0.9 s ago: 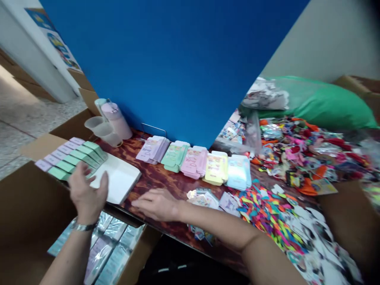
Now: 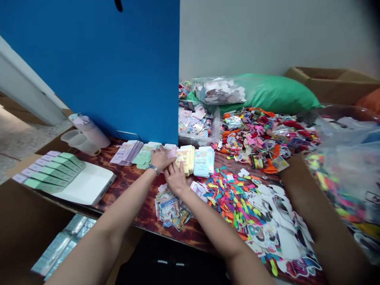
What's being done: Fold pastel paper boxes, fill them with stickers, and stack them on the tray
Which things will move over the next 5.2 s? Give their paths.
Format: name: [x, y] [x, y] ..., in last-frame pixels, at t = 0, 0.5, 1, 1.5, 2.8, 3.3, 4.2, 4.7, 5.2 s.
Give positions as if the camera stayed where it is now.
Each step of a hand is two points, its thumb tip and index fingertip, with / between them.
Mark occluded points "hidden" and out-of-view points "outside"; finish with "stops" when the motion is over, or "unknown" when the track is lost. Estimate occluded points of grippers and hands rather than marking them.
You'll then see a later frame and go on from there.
pink paper box: [171, 150] [169, 149] [177, 172] [180, 181] [176, 192] [179, 196] [170, 190] [183, 207] [188, 212]
left hand: [175, 157]/[162, 148] [177, 159]/[160, 140] [178, 184]/[171, 163] [180, 192]/[176, 170] [178, 201]/[173, 172] [178, 201]/[177, 175] [177, 207]/[172, 179] [179, 218]/[183, 190] [183, 224]/[189, 195]
right hand: [167, 174]/[164, 167] [179, 177]/[176, 166] [182, 183]/[178, 174] [189, 176]/[183, 174] [183, 198]/[175, 190] [181, 199]/[182, 182] [210, 194]/[209, 187] [206, 190]/[207, 186] [198, 188]/[196, 181]

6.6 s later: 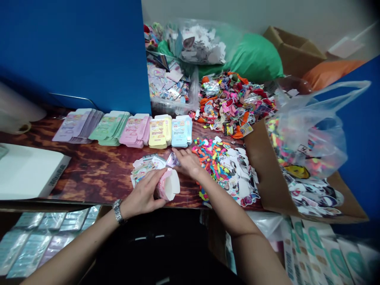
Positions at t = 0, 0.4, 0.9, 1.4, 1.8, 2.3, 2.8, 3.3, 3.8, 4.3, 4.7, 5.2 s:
pink paper box: [168, 184] [159, 172] [156, 170] [164, 170] [170, 173] [172, 171] [173, 166] [175, 168] [178, 169] [172, 165] [167, 163] [137, 194]
purple sticker card: [173, 160] [186, 162] [170, 158] [171, 166] hidden hidden hidden hidden hidden hidden hidden hidden
bunch of small neon pieces: hidden hidden hidden hidden hidden [207, 138] [178, 161] [179, 168] [183, 171] [178, 165] [173, 163] [136, 195]
small black charm: hidden hidden hidden hidden hidden hidden hidden hidden [204, 129] [214, 120] [183, 149] [155, 165]
left hand: [165, 195]/[168, 170] [163, 183]/[156, 162] [165, 175]/[155, 161] [170, 176]/[161, 159] [174, 180]/[168, 162] [174, 179]/[168, 161] [176, 173]/[172, 154] [176, 176]/[172, 155] [178, 177]/[175, 157] [176, 171]/[169, 153] [173, 171]/[164, 153] [137, 208]/[147, 177]
right hand: [173, 166]/[172, 148] [192, 153]/[191, 150] [184, 159]/[181, 150] [201, 157]/[196, 152] [204, 143]/[207, 138] [205, 139]/[206, 141] [181, 166]/[176, 163] [209, 132]/[206, 129] [206, 131]/[202, 128] [212, 124]/[210, 119] [188, 153]/[179, 146] [154, 171]/[153, 161]

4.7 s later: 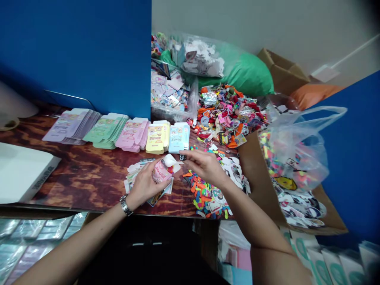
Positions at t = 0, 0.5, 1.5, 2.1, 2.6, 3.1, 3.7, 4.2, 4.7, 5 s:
pink paper box: [164, 169] [132, 201] outside outside [95, 222] [152, 190] [172, 180] [176, 170] [171, 171] [173, 175]
bunch of small neon pieces: [170, 169] [131, 203] [50, 282] outside hidden hidden hidden hidden hidden hidden
small black charm: [182, 157] [152, 171] [98, 246] [86, 240] [85, 227] hidden hidden hidden hidden hidden
small blue and white charm: hidden hidden hidden hidden hidden hidden [213, 137] [195, 149] hidden hidden
left hand: [169, 178]/[162, 159] [133, 218]/[143, 183] outside/[69, 253] outside/[37, 267] [104, 229]/[92, 204] [156, 198]/[152, 172] [173, 190]/[171, 167] [179, 180]/[174, 160] [173, 182]/[170, 159] [174, 184]/[172, 162]
right hand: [186, 161]/[178, 154] [152, 178]/[151, 167] [91, 259]/[92, 251] [84, 245]/[83, 239] [91, 234]/[81, 223] [208, 145]/[205, 144] [216, 139]/[214, 135] [203, 146]/[198, 142] [206, 144]/[202, 142] [210, 146]/[207, 145]

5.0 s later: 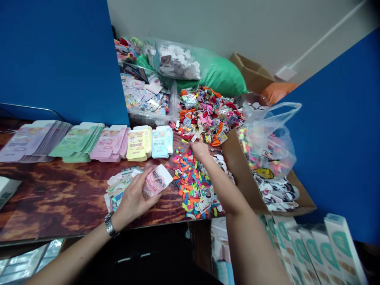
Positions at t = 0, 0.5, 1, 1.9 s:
pink paper box: [156, 182] [154, 181] [148, 183] [142, 187]
small red and white charm: [195, 138] [163, 175] hidden hidden
left hand: [158, 191]/[154, 168] [159, 191]/[152, 168] [153, 193]/[148, 170] [148, 193]/[136, 167]
right hand: [194, 147]/[191, 147] [168, 171]/[164, 169] [162, 182]/[154, 180] [150, 187]/[140, 181]

